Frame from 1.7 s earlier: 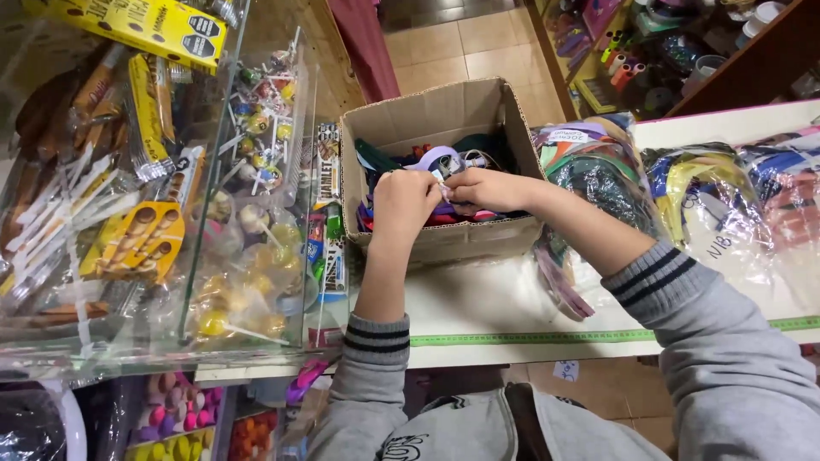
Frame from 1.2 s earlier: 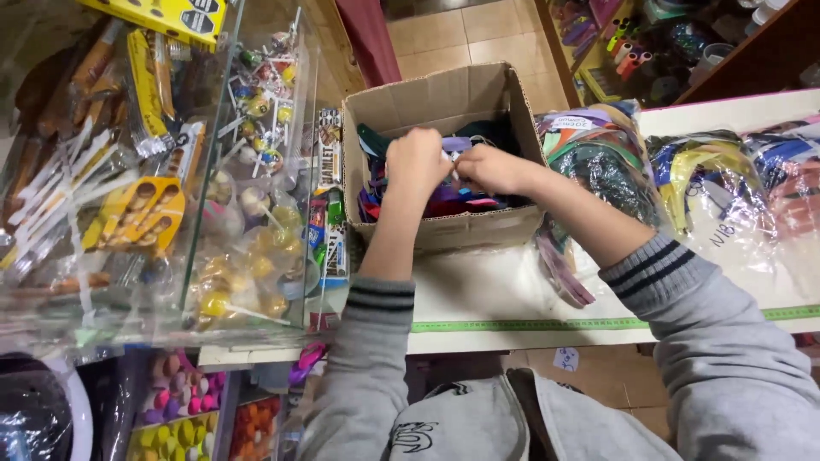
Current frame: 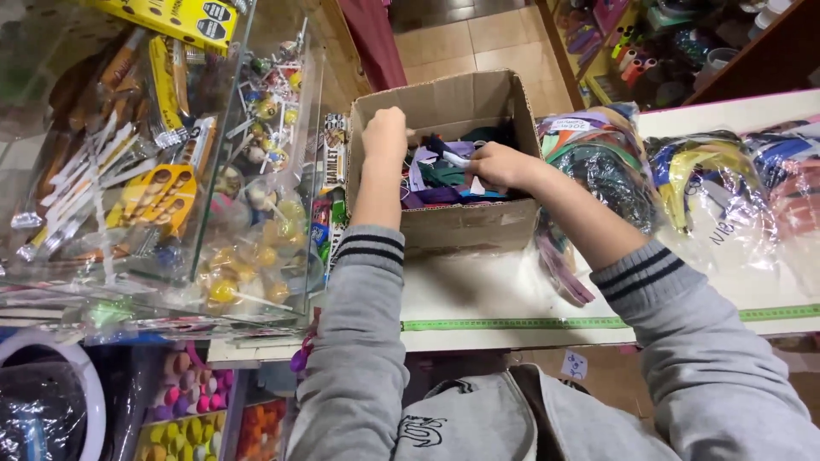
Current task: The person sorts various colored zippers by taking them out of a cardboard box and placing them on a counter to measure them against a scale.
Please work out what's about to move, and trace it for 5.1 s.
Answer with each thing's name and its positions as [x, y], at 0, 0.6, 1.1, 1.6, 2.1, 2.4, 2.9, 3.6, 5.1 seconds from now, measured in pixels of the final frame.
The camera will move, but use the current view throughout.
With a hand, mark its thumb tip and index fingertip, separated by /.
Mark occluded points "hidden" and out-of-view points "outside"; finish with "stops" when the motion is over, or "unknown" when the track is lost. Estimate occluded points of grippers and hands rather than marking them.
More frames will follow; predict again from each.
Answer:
navy blue zipper: hidden [458, 172] [458, 185] [462, 128] [491, 273] [515, 312] [499, 383] [479, 361] [444, 329]
left hand: [409, 135]/[407, 131] [440, 180]/[448, 172] [430, 194]/[432, 191] [454, 143]/[459, 117] [435, 286]/[432, 287] [461, 351]/[462, 351] [497, 377]/[492, 367] [469, 375]/[464, 355] [397, 344]/[377, 317]
right hand: [463, 166]/[468, 186] [475, 164]/[469, 159] [480, 176]/[477, 170] [474, 133]/[474, 118] [559, 264]/[557, 259] [551, 294]/[567, 285] [495, 354]/[494, 346] [460, 362]/[462, 350] [402, 323]/[411, 304]

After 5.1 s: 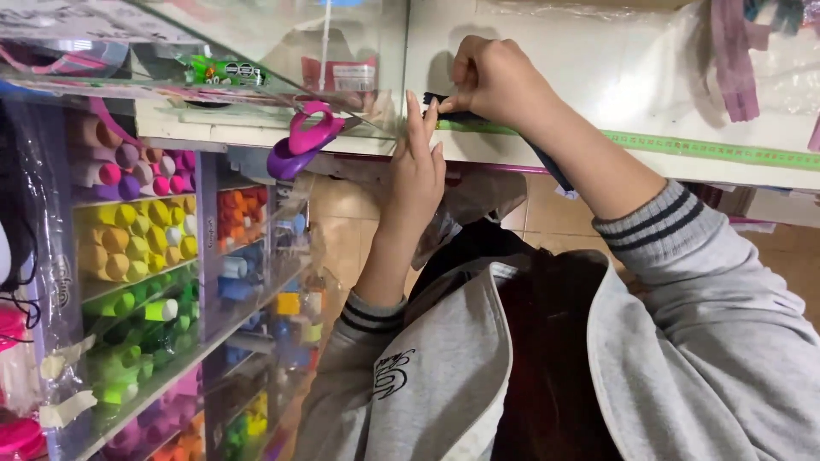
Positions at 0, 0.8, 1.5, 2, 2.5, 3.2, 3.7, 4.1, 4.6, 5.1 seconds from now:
navy blue zipper: [512, 131] [535, 113] [570, 56] outside hidden hidden hidden hidden hidden hidden
navy blue zipper: hidden hidden hidden hidden hidden hidden outside outside outside [641, 189]
left hand: [436, 143]/[414, 96] [446, 141]/[427, 94] [479, 77]/[482, 72] [799, 205]/outside [760, 24]/[787, 6] outside outside unknown
right hand: [442, 113]/[463, 83] [605, 120]/[628, 99] [615, 93]/[627, 93] [818, 154]/outside [787, 73]/outside outside outside unknown

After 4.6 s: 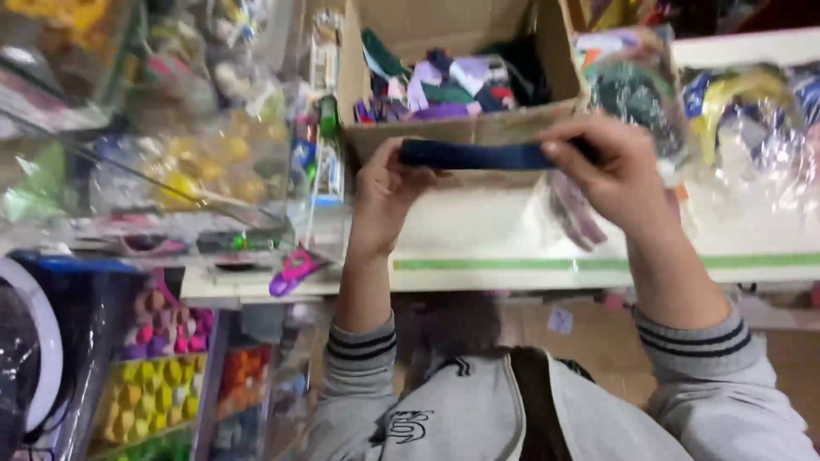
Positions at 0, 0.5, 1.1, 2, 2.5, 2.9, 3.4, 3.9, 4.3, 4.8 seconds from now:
navy blue zipper: [484, 156] [517, 275] [493, 325] [416, 261] [456, 277] [414, 254] [453, 252] [456, 254] [469, 249] [638, 283]
left hand: [435, 170]/[430, 149] [413, 258]/[386, 235] [490, 317]/[488, 311] [403, 314]/[402, 295] [391, 281]/[362, 254] [396, 281]/[368, 254] [403, 282]/[377, 253] [404, 278]/[380, 252] [440, 257]/[426, 234] [637, 268]/[645, 267]
right hand: [544, 148]/[541, 137] [540, 259]/[542, 257] [495, 304]/[495, 292] [408, 261]/[416, 248] [390, 255]/[405, 235] [412, 252]/[430, 241] [505, 249]/[511, 249] [515, 252]/[524, 243] [510, 265]/[517, 256] [605, 292]/[627, 297]

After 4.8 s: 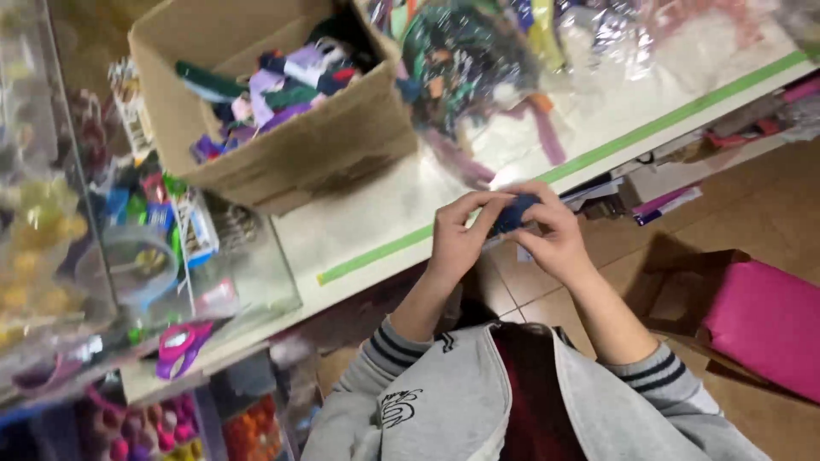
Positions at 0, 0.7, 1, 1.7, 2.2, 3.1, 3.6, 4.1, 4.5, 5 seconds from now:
navy blue zipper: hidden hidden hidden hidden hidden [268, 163] [378, 213] [375, 270] [381, 263] [321, 276]
left hand: [505, 200]/[511, 196] [387, 190]/[381, 164] [280, 179]/[276, 162] [223, 90]/[212, 79] [239, 98]/[231, 93] [311, 162]/[286, 129] [392, 231]/[385, 230] [379, 264]/[382, 264] [347, 299]/[342, 292] [308, 308]/[288, 285]
right hand: [495, 232]/[514, 228] [440, 87]/[454, 49] [522, 112]/[531, 107] [347, 102]/[336, 115] [326, 53]/[307, 54] [294, 118]/[258, 119] [386, 175]/[369, 192] [379, 248]/[371, 247] [366, 253]/[369, 252] [321, 262]/[324, 260]

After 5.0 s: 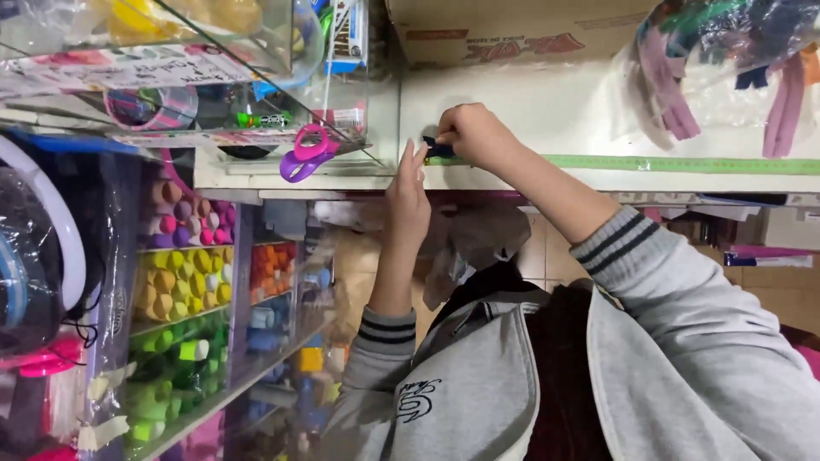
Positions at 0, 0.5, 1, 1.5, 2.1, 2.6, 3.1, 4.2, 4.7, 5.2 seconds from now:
navy blue zipper: [439, 149] [438, 149] [493, 142] [506, 144] [525, 135] [737, 156] hidden hidden hidden hidden
left hand: [418, 175]/[411, 140] [419, 178]/[418, 140] [422, 173]/[427, 145] [427, 167]/[426, 145] [465, 140]/[458, 131] [687, 199]/[700, 181] [598, 119]/[613, 111] outside outside outside
right hand: [439, 135]/[442, 135] [437, 141]/[443, 130] [553, 135]/[559, 130] [585, 142]/[599, 132] [576, 156]/[584, 149] [741, 177]/[754, 181] [789, 83]/outside outside outside outside

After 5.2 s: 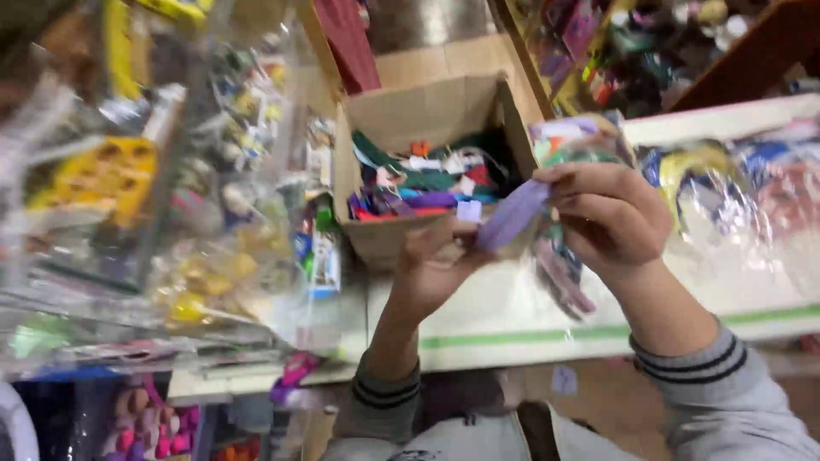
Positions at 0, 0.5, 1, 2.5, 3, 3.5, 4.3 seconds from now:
lavender zipper: [512, 214] [488, 314] [439, 348] [473, 342] [421, 338] [448, 335] [461, 304]
left hand: [498, 250]/[483, 239] [420, 332]/[414, 323] [427, 348]/[416, 336] [382, 365]/[357, 337] [390, 366]/[368, 336] [392, 363]/[374, 335] [420, 319]/[417, 313]
right hand: [551, 193]/[550, 204] [560, 301]/[563, 311] [477, 356]/[470, 352] [409, 344]/[403, 342] [424, 341]/[414, 322] [506, 328]/[501, 311] [502, 326]/[507, 321]

